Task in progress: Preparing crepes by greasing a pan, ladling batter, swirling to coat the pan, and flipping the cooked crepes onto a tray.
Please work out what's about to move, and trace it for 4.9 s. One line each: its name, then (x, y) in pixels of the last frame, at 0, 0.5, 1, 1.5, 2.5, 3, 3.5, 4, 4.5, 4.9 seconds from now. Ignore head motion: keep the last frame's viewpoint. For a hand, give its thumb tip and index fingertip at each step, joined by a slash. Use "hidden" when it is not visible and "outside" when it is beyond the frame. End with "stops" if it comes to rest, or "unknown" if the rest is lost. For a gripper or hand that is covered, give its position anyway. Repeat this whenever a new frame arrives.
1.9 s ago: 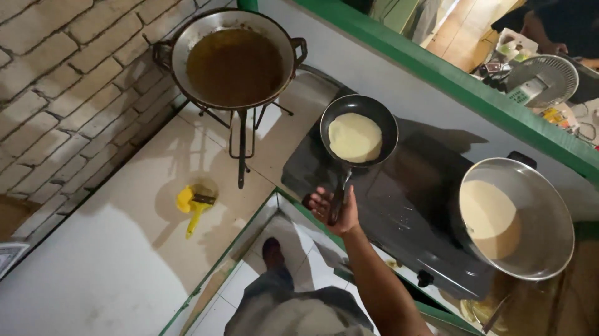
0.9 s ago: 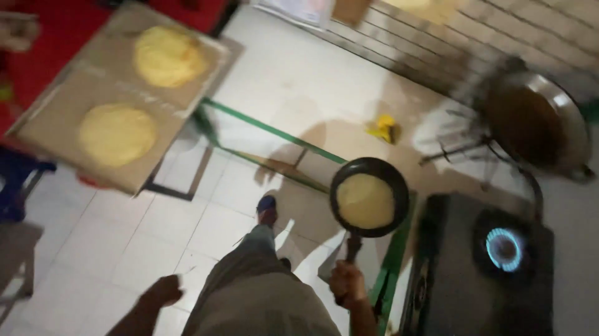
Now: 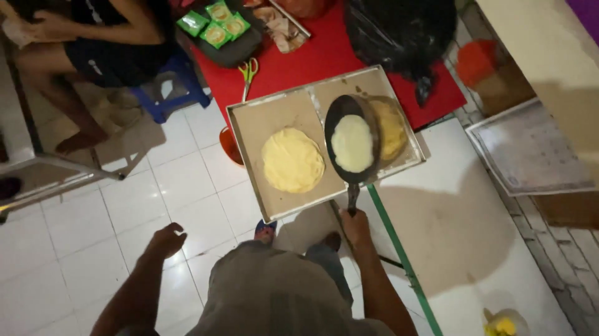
small black frying pan: (352, 145) (289, 161) (363, 119) (440, 222) (528, 311) outside outside outside outside outside
cooked pale crepe: (352, 143) (321, 148) (293, 153) (293, 153) (293, 153) hidden hidden hidden hidden hidden
yellow basting brush: (490, 324) (490, 324) (490, 324) (490, 324) outside outside outside outside outside outside
left hand: (187, 233)/(183, 229) (202, 251)/(200, 247) (295, 226)/(297, 220) (396, 260)/(387, 267) (465, 329)/(456, 317) outside/(490, 329) (495, 306)/(488, 296) (508, 318)/(497, 308) (506, 323)/(496, 316) outside/(506, 330)
right hand: (339, 206)/(341, 215) (334, 201)/(335, 195) (343, 195)/(343, 201) (388, 271)/(376, 266) outside outside outside outside outside outside

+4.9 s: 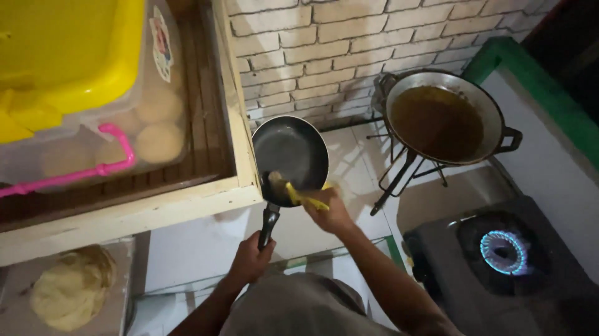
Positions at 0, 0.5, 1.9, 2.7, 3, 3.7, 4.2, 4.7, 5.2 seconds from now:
small black frying pan: (289, 166) (299, 186) (303, 312) (449, 328) outside outside outside outside outside
yellow basting brush: (294, 193) (333, 182) (336, 205) stops
left hand: (273, 241)/(270, 246) (285, 259)/(279, 263) outside outside outside outside outside outside outside
right hand: (309, 190)/(309, 189) (331, 183)/(330, 181) outside outside outside outside outside outside outside

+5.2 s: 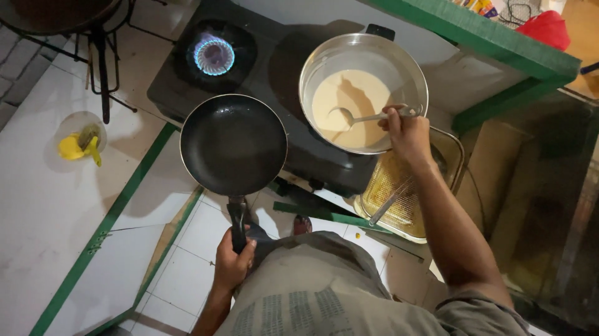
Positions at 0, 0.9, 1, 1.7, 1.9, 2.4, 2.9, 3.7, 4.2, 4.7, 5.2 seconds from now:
small black frying pan: (234, 150) (245, 147) (246, 147) (249, 143) (243, 141) (225, 152) (227, 154) (222, 139) (175, 128) (162, 134) (183, 163)
metal ladle: (367, 118) (384, 112) (383, 111) (367, 90) (339, 92) (290, 127) (281, 133) (204, 126) (129, 162) (153, 188) (212, 188)
left hand: (254, 242)/(250, 231) (260, 239)/(258, 230) (262, 240)/(259, 229) (266, 230)/(261, 225) (265, 228)/(260, 220) (255, 232)/(254, 227) (257, 231)/(258, 228) (258, 227)/(260, 218) (237, 221)/(239, 215) (223, 228)/(220, 223) (236, 248)/(230, 251)
right hand: (394, 110)/(385, 111) (416, 97)/(401, 104) (415, 98)/(402, 104) (397, 66)/(381, 75) (368, 68)/(352, 77) (310, 111)/(302, 115) (302, 133)/(293, 129) (233, 135)/(218, 129) (171, 173)/(153, 163) (202, 195)/(183, 189) (246, 200)/(235, 193)

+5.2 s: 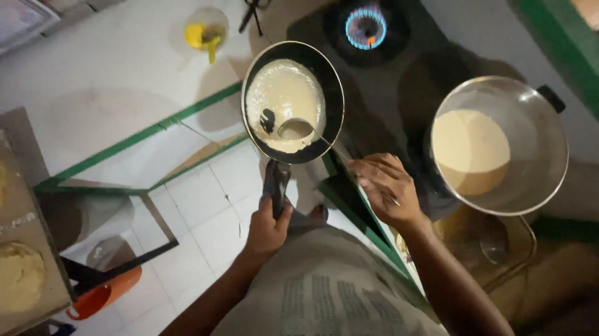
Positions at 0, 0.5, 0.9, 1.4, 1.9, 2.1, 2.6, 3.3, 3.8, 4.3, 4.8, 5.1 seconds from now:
small black frying pan: (292, 108) (307, 139) (322, 124) (333, 103) (341, 68) (341, 63) (345, 78) (326, 140) (330, 135) (332, 128) (353, 45) outside
metal ladle: (334, 150) (355, 158) (360, 138) (349, 108) (340, 84) (337, 89) (332, 104) (327, 143) (321, 149) (333, 132) (479, 104) (525, 182)
left hand: (290, 207)/(282, 206) (293, 212)/(298, 219) (300, 201)/(307, 209) (307, 201)/(316, 207) (312, 187)/(311, 186) (307, 184)/(306, 185) (296, 192)/(289, 196) (289, 201)/(296, 212) (291, 207)/(293, 216) (294, 203)/(290, 212) (304, 129)/(291, 137) (320, 72)/(310, 78)
right hand: (359, 180)/(349, 167) (377, 183)/(366, 172) (387, 167)/(374, 152) (378, 146)/(370, 128) (373, 134)/(363, 111) (368, 135)/(356, 113) (364, 146)/(355, 127) (354, 167)/(343, 159) (342, 167)/(329, 161) (354, 153)/(344, 144) (505, 128)/(506, 119) (519, 208)/(541, 203)

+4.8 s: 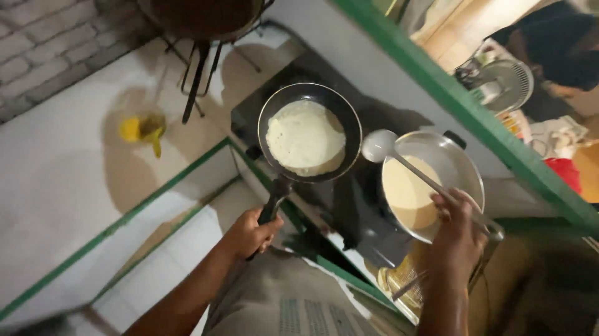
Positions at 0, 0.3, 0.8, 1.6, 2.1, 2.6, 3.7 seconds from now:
small black frying pan: (308, 137) (304, 88) (302, 84) (305, 88) stops
metal ladle: (426, 180) (471, 221) (448, 222) (449, 190) (408, 188) (464, 232) (446, 186)
left hand: (284, 219)/(273, 228) (280, 156)/(272, 162) (278, 139)/(270, 142) (219, 176)/(231, 196) (216, 228)/(211, 229) (243, 221)/(237, 227) (224, 258)/(219, 262)
right hand: (452, 200)/(448, 189) (475, 244)/(488, 237) (468, 247)/(464, 240) (448, 185)/(449, 183) (406, 199)/(406, 191) (448, 267)/(454, 244) (443, 200)/(441, 189)

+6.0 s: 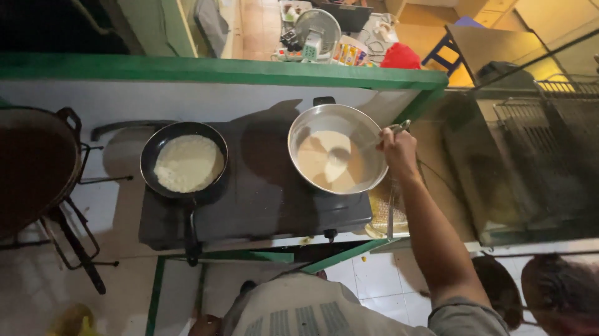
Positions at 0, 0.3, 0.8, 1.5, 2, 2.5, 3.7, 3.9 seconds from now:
metal ladle: (373, 145) (371, 154) (320, 116) (375, 181) (345, 138) (348, 178) (374, 119) (351, 139)
right hand: (388, 130)/(379, 135) (376, 121)/(376, 129) (328, 116)/(328, 115) (383, 200)/(366, 188) (351, 150)/(344, 143) (357, 193)/(350, 186) (383, 143)/(376, 131) (354, 152)/(349, 142)

